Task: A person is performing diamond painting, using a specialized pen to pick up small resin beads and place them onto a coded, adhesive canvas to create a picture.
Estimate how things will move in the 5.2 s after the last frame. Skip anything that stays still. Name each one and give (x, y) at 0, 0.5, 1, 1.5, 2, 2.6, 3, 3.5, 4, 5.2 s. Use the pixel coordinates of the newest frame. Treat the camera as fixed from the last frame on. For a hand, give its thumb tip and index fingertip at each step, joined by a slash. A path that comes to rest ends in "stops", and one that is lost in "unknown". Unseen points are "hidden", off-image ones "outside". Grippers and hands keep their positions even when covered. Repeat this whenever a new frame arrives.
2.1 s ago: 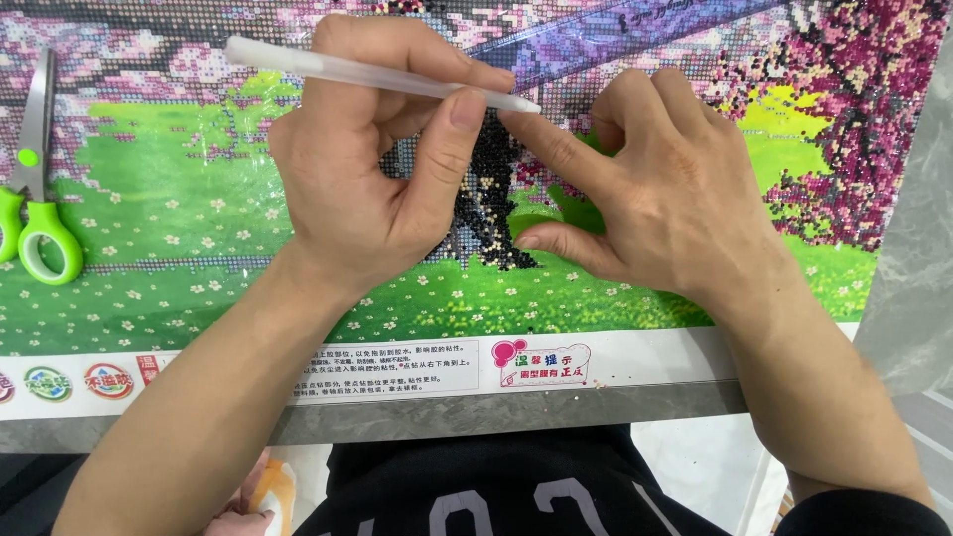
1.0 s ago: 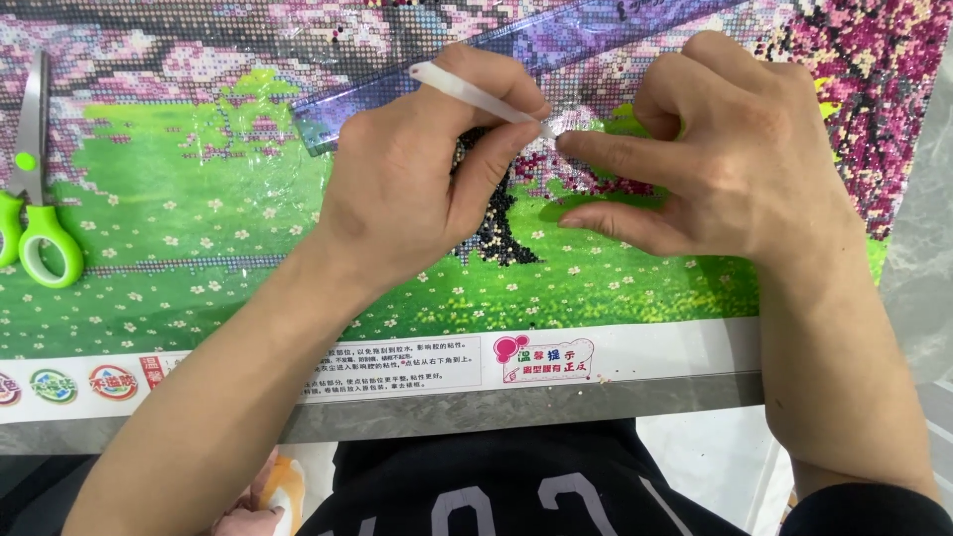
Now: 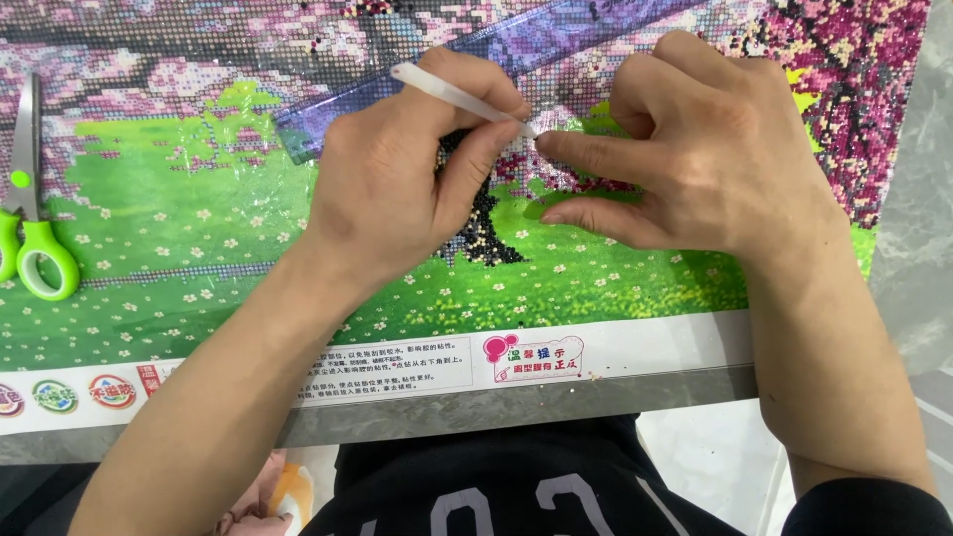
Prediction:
translucent white diamond painting pen: (466, 101) (469, 99) (435, 81) (537, 292) (343, 173) (420, 244) (416, 237) (405, 179) (407, 141) (553, 356)
small dark lump of wax: hidden hidden hidden hidden (562, 195) (534, 207) (536, 199) (535, 201) (547, 223) (586, 177)
left hand: (509, 121)/(508, 107) (510, 121)/(505, 106) (501, 108)/(479, 89) (536, 326)/(543, 310) (438, 199)/(455, 160) (487, 233)/(504, 215) (482, 230)/(504, 205) (479, 201)/(481, 178) (454, 168)/(451, 143) (545, 362)/(569, 336)
right hand: (535, 219)/(557, 149) (537, 214)/(554, 148) (548, 227)/(555, 153) (536, 240)/(552, 204) (568, 206)/(538, 106) (550, 216)/(537, 121) (552, 210)/(550, 110) (548, 216)/(541, 137) (556, 243)/(570, 153) (583, 199)/(626, 89)

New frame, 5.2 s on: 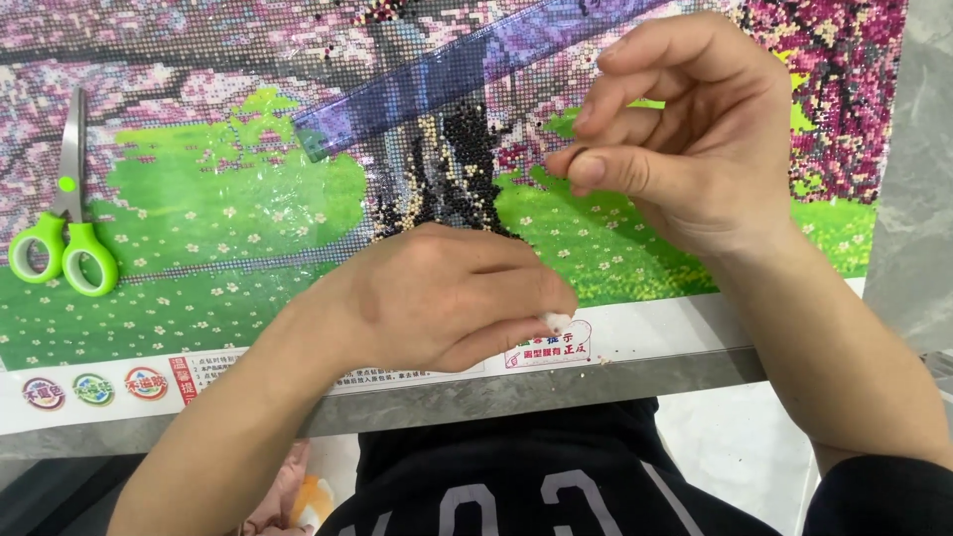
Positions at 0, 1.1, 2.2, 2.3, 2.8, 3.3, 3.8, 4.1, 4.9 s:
translucent white diamond painting pen: (554, 322) (522, 268) (513, 242) (539, 263) (542, 293) (543, 296) (542, 293) (543, 294) (389, 172)
left hand: (546, 326)/(568, 303) (546, 314)/(551, 296) (523, 283)/(516, 277) (521, 279)/(510, 273) (543, 305)/(528, 285) (545, 305)/(537, 287) (544, 301)/(531, 287) (541, 303)/(533, 288) (463, 245)/(460, 214)
right hand: (576, 173)/(610, 66) (584, 134)/(613, 51) (563, 206)/(579, 155) (566, 202)/(582, 152) (564, 204)/(581, 154) (561, 208)/(577, 158) (561, 208)/(577, 158) (559, 209)/(576, 155) (559, 161)/(565, 140)

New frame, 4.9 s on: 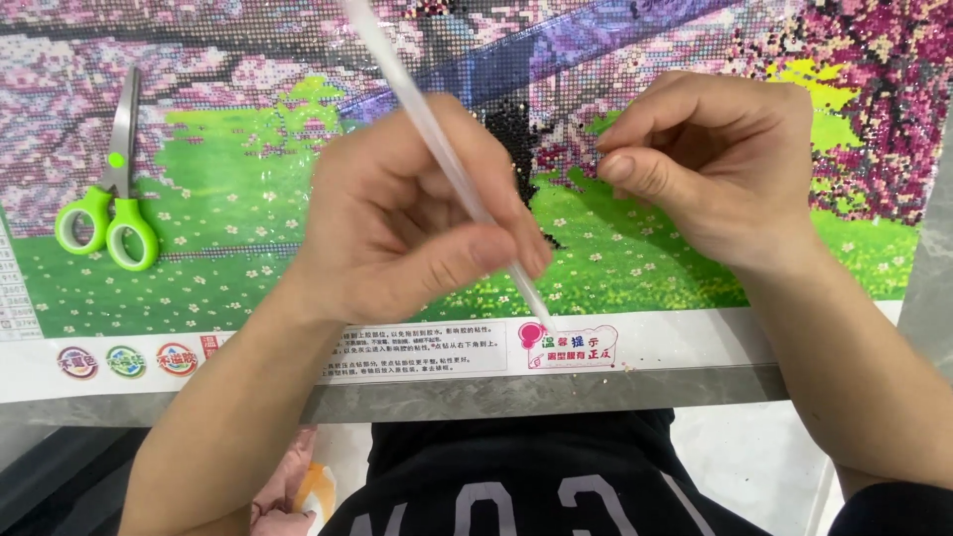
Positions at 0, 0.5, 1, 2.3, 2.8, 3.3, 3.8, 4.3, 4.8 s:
translucent white diamond painting pen: (450, 164) (396, 87) (439, 129) (413, 182) (422, 204) (408, 206) (434, 228) (433, 234) (541, 272)
small dark lump of wax: hidden (620, 148) hidden (597, 254) (606, 267) (612, 268) (618, 255) (610, 252) (648, 175)
left hand: (517, 241)/(516, 210) (442, 107)/(429, 110) (469, 162)/(446, 157) (520, 238)/(504, 199) (521, 248)/(504, 215) (514, 241)/(503, 209) (527, 261)/(531, 235) (528, 257)/(527, 234) (588, 318)/(598, 299)
right hand: (604, 164)/(611, 143) (587, 179)/(618, 98) (594, 171)/(613, 121) (595, 286)/(599, 223) (615, 293)/(618, 217) (624, 294)/(627, 220) (621, 279)/(636, 209) (620, 273)/(628, 203) (656, 173)/(679, 135)

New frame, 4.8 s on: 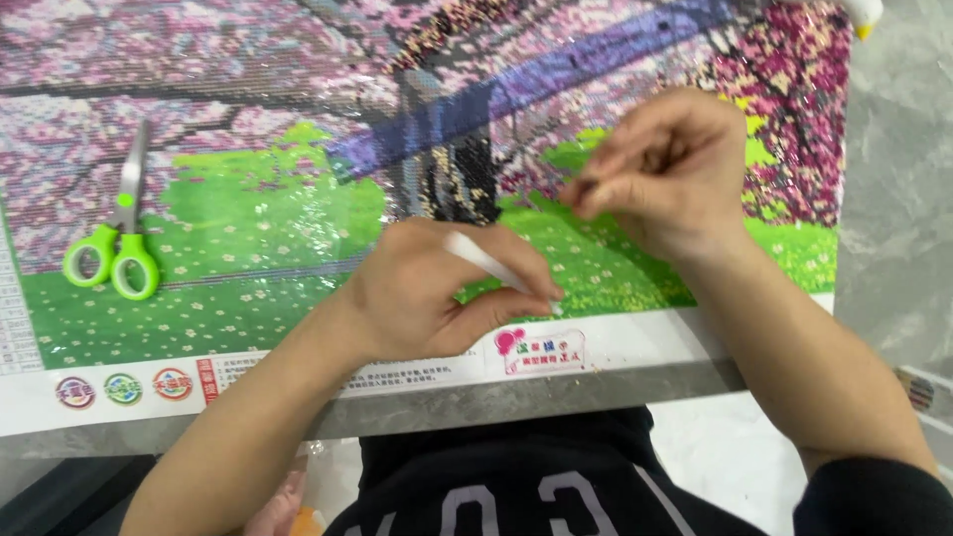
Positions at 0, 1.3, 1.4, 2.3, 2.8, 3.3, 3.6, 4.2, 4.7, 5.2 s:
translucent white diamond painting pen: (502, 272) (618, 399) (618, 398) (471, 300) (371, 214) (386, 244) (393, 251) (389, 249) (407, 236) (421, 227)
small dark lump of wax: (585, 189) hidden hidden hidden hidden (572, 237) (572, 239) hidden hidden hidden
left hand: (543, 308)/(551, 293) (610, 412)/(614, 390) (609, 410)/(614, 388) (493, 343)/(499, 306) (443, 238)/(422, 223) (462, 255)/(441, 226) (472, 261)/(450, 233) (462, 266)/(444, 241) (473, 261)/(455, 237) (478, 258)/(461, 229)
right hand: (591, 187)/(605, 156) (567, 166)/(591, 118) (564, 167)/(593, 116) (582, 138)/(585, 120) (577, 240)/(568, 217) (558, 258)/(590, 237) (559, 257)/(595, 239) (568, 289)/(599, 267) (572, 301)/(603, 274) (575, 311)/(600, 278)

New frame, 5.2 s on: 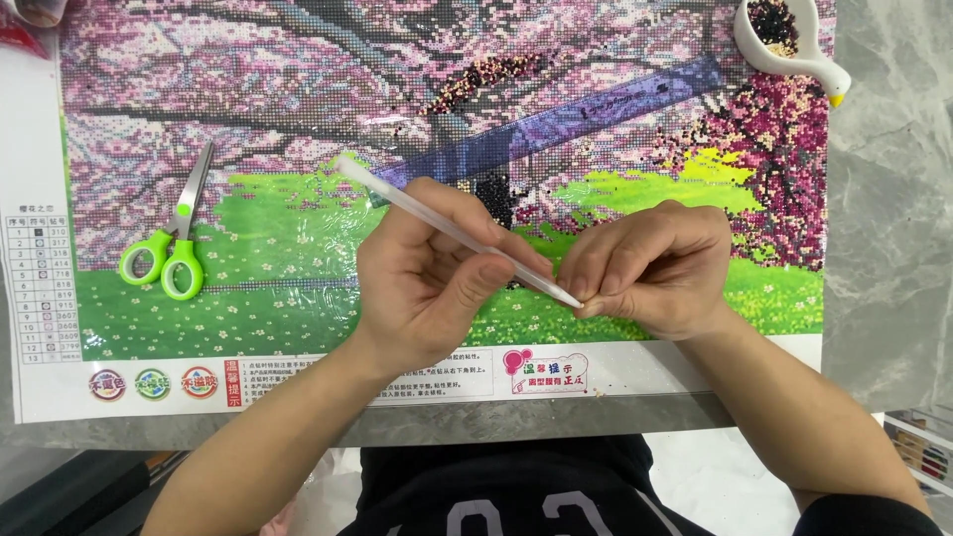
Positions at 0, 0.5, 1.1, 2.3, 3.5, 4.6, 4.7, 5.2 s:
translucent white diamond painting pen: (460, 235) (428, 202) (478, 180) (466, 165) (496, 170) (459, 227) (460, 225) (470, 225)
left hand: (506, 263)/(493, 239) (485, 224)/(470, 212) (502, 195)/(501, 185) (496, 177)/(492, 167) (515, 190)/(509, 175) (507, 244)/(502, 226) (505, 242)/(503, 229) (520, 253)/(517, 240)
right hand: (585, 320)/(608, 291) (610, 257)/(629, 228) (662, 156)/(643, 176) (658, 151)/(644, 186) (639, 145)/(619, 166) (586, 297)/(586, 267) (587, 296)/(586, 268) (595, 289)/(588, 264)

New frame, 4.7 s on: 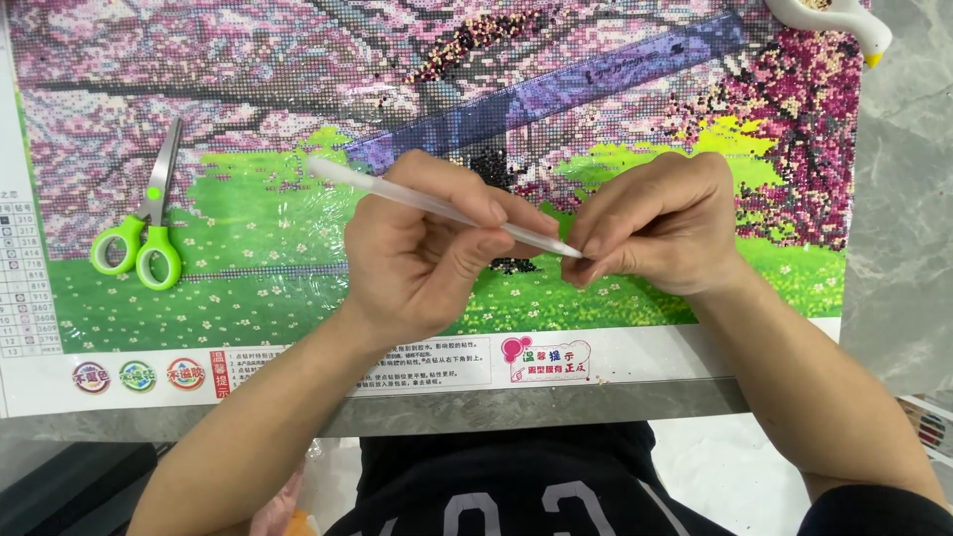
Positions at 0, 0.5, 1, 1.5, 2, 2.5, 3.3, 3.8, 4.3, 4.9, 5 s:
translucent white diamond painting pen: (447, 211) (458, 212) (450, 209) (585, 378) (591, 405) (593, 405) (575, 341) (464, 222) (472, 154) (490, 137) (486, 136)
left hand: (499, 230)/(496, 215) (515, 243)/(512, 228) (505, 239)/(502, 224) (575, 390)/(580, 389) (585, 399)/(587, 401) (585, 397)/(585, 396) (591, 389)/(595, 371) (533, 274)/(535, 259) (511, 171)/(488, 161) (524, 165)/(498, 157) (523, 157)/(496, 156)
right hand: (591, 286)/(590, 255) (600, 278)/(592, 250) (593, 285)/(586, 258) (636, 176)/(648, 151) (637, 166)/(648, 138) (639, 154)/(649, 137) (638, 154)/(653, 140) (656, 148)/(638, 128) (609, 134)/(595, 144) (560, 175)/(555, 175) (559, 175)/(553, 175)

